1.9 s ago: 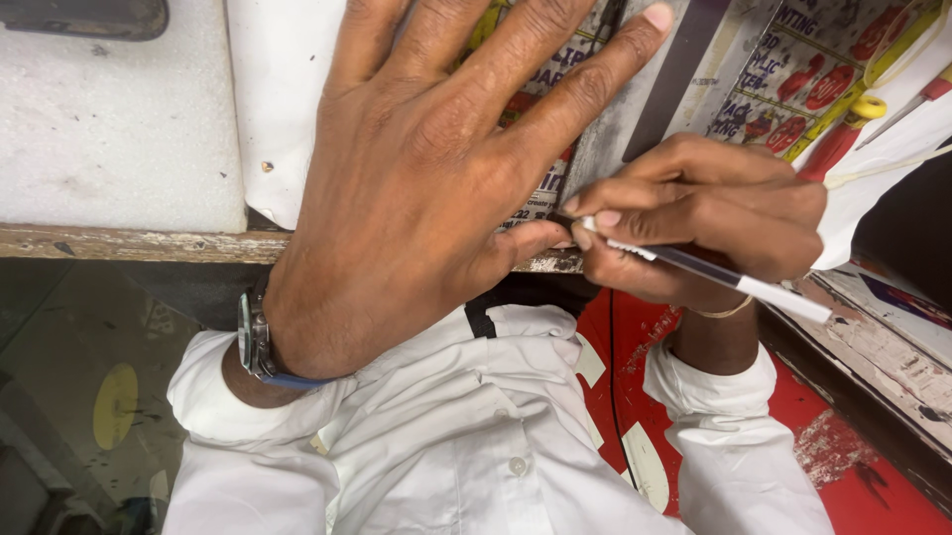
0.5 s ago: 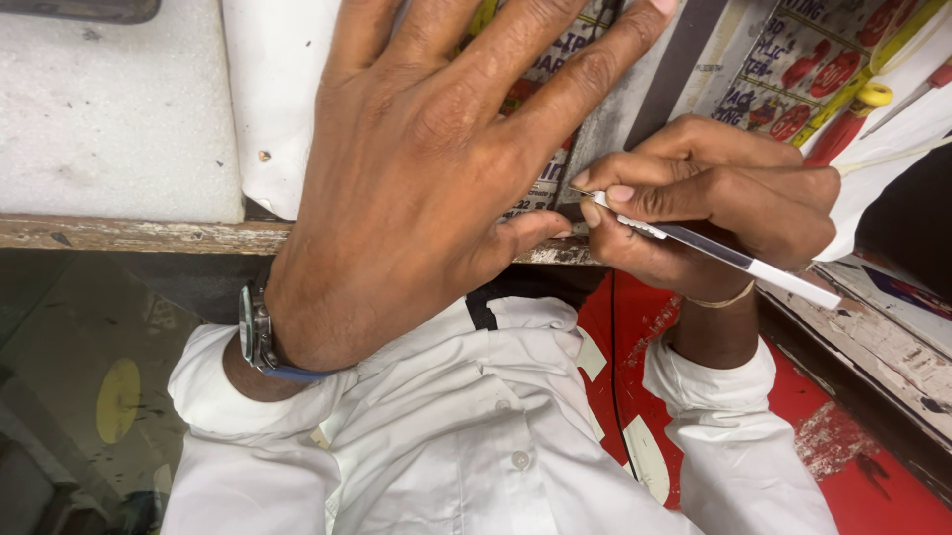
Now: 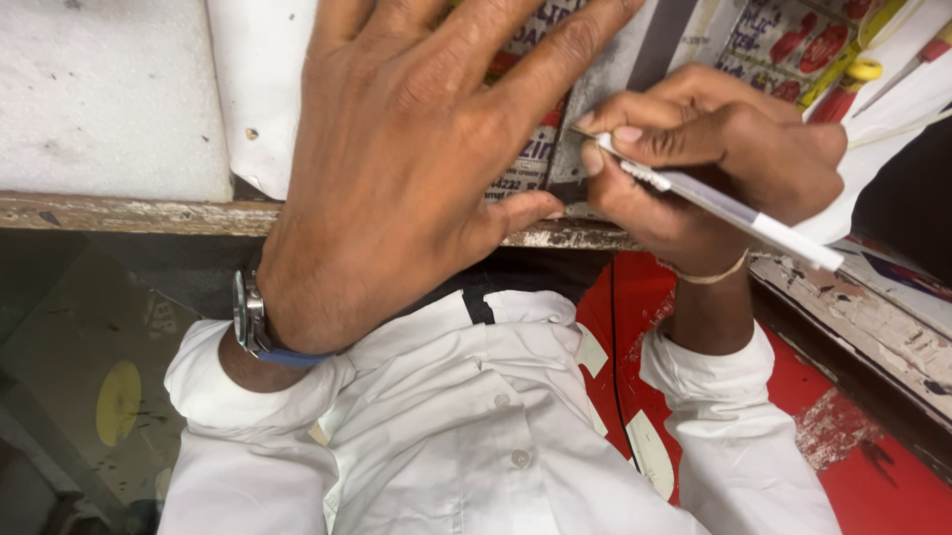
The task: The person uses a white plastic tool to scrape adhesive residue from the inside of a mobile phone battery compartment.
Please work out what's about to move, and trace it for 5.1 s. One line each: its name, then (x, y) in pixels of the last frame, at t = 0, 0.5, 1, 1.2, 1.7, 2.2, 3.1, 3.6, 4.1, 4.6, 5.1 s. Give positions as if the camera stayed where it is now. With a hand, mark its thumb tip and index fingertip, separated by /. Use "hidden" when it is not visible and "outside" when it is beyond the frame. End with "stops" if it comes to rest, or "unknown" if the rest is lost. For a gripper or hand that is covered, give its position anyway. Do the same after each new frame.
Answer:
white utility knife: (710, 199) (696, 211) (706, 200) (713, 182) (697, 200) (699, 198) (700, 195) (702, 191) (705, 193) (702, 179) (708, 182)
grey mobile phone frame: (652, 62) (638, 71) (642, 80) (644, 85) (630, 79) (630, 81) (632, 86) stops
left hand: (557, 207)/outside (558, 205)/outside (560, 203)/outside (561, 207)/outside (553, 203)/outside (551, 203)/outside (559, 206)/(594, 21) (558, 204)/(594, 27) (553, 204)/(584, 39) (549, 202)/(571, 45) (549, 204)/(578, 41)
right hand: (579, 120)/(630, 133) (575, 157)/(625, 166) (587, 135)/(612, 138) (601, 114)/(646, 126) (577, 141)/(623, 150) (574, 140)/(620, 147) (574, 135)/(624, 149) (582, 120)/(630, 140) (590, 123)/(630, 139) (594, 116)/(633, 128) (589, 137)/(590, 125)

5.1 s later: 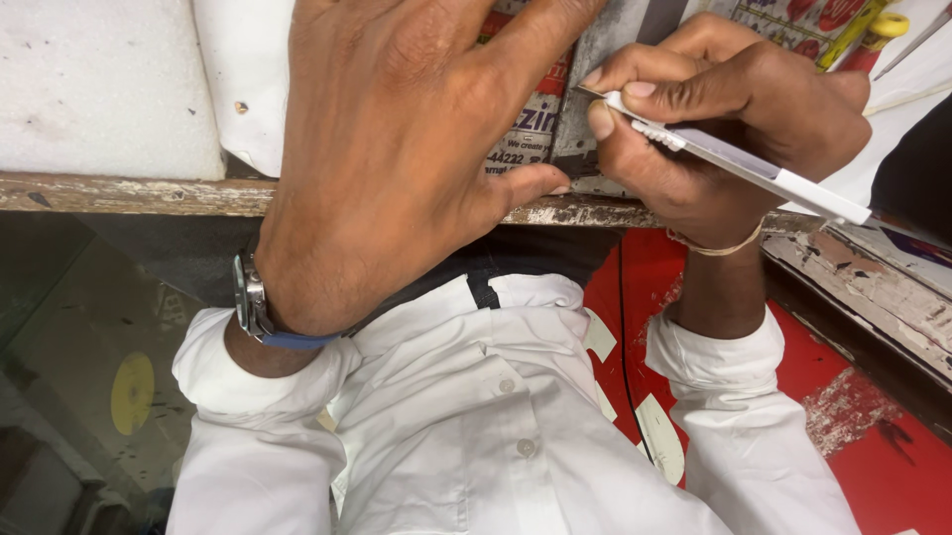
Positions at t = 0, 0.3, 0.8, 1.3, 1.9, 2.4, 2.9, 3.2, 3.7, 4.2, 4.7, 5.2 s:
white utility knife: (724, 153) (715, 171) (724, 162) (742, 126) (741, 134) (733, 148) (739, 150) (730, 161) (739, 152) (733, 166) (728, 170) (759, 149)
grey mobile phone frame: (646, 53) (641, 56) (642, 57) (647, 55) (647, 55) (645, 55) (651, 56) (650, 55) (651, 53) (647, 60) (651, 53) (678, 26)
left hand: (555, 180)/outside (558, 183)/outside (558, 180)/outside (561, 185)/outside (559, 182)/outside (562, 181)/outside (563, 182)/outside (564, 185)/outside (554, 183)/(555, 8) (561, 181)/(554, 7) (562, 179)/outside (566, 198)/outside
right hand: (597, 109)/(598, 96) (581, 111)/(635, 123) (596, 103)/(626, 107) (612, 47)/(669, 46) (608, 86)/(631, 70) (610, 112)/(614, 93) (603, 101)/(617, 81) (602, 100)/(625, 98) (601, 108)/(608, 105) (587, 108)/(628, 111) (589, 110)/(642, 117) (606, 79)/(667, 85)

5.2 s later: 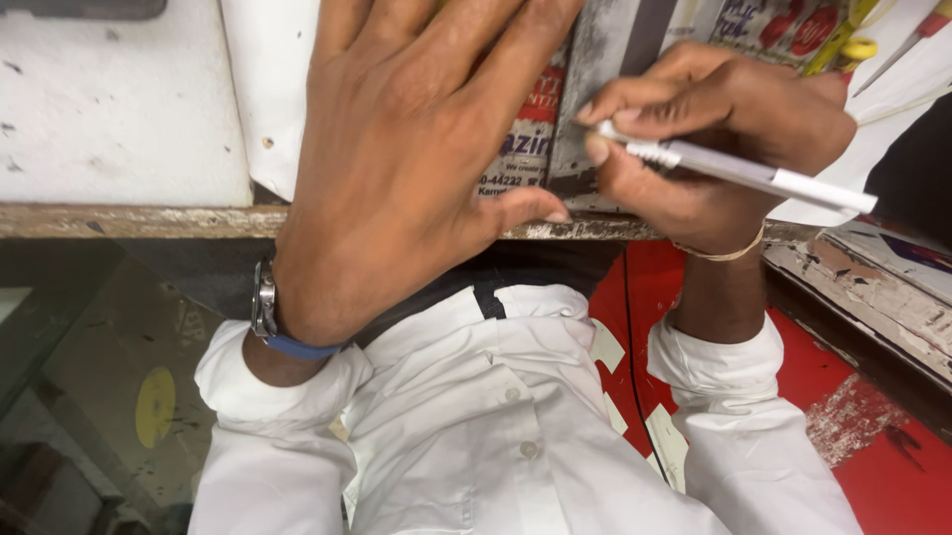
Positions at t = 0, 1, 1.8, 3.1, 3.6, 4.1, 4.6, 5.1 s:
white utility knife: (726, 165) (746, 126) (732, 135) (742, 105) (737, 115) (794, 108) (741, 109) (735, 106)
grey mobile phone frame: (640, 59) (648, 46) (642, 56) (639, 62) (642, 64) (633, 91) (627, 84) (618, 80)
left hand: (551, 216)/outside (563, 181)/outside (554, 178)/outside (551, 180)/outside (555, 182)/outside (574, 187)/outside (559, 168)/outside (560, 164)/outside
right hand: (582, 106)/(638, 109) (611, 53)/(646, 57) (607, 74)/(645, 76) (604, 41)/(643, 35) (604, 49)/(642, 49) (654, 50)/(689, 44) (606, 55)/(634, 47) (605, 56)/(631, 49)

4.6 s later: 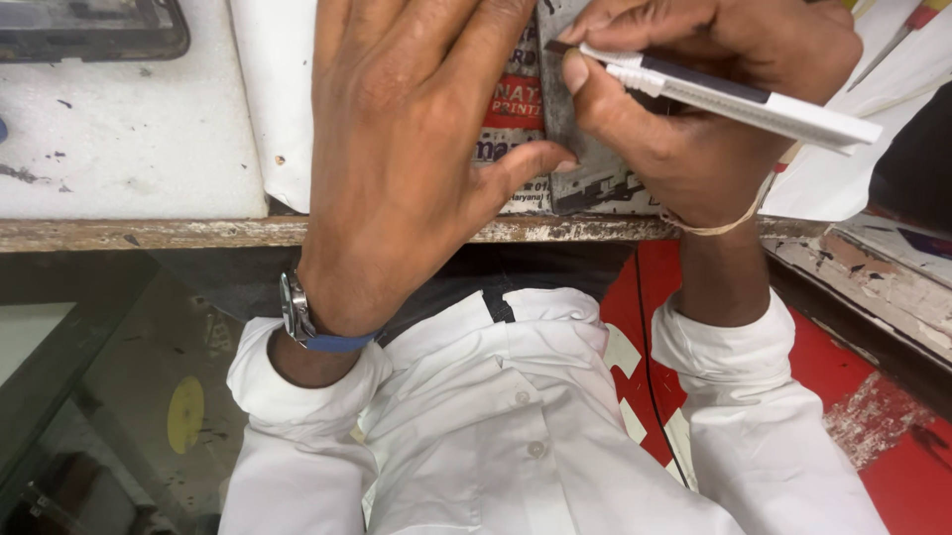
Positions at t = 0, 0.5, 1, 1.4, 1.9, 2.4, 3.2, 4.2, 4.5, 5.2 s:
white utility knife: (714, 94) (710, 92) (710, 100) (705, 98) (704, 100) (704, 100) (701, 107) (701, 123) (698, 118) (691, 116)
grey mobile phone frame: (604, 77) (595, 74) (593, 75) (591, 75) (590, 78) (589, 78) (590, 84) stops
left hand: (549, 162)/outside (550, 159)/outside (554, 160)/outside (555, 159)/outside (550, 161)/(518, 7) (550, 161)/(517, 14) (552, 162)/(513, 29) (548, 162)/(511, 35) stops
right hand: (582, 52)/(608, 43) (584, 53)/(607, 45) (577, 56)/(600, 53) (579, 56)/(596, 47) (577, 57)/(597, 49) (577, 58)/(593, 54) (569, 65)/(592, 62) (568, 89)/(579, 91) (569, 74)/(593, 72) (564, 61)/(592, 65)

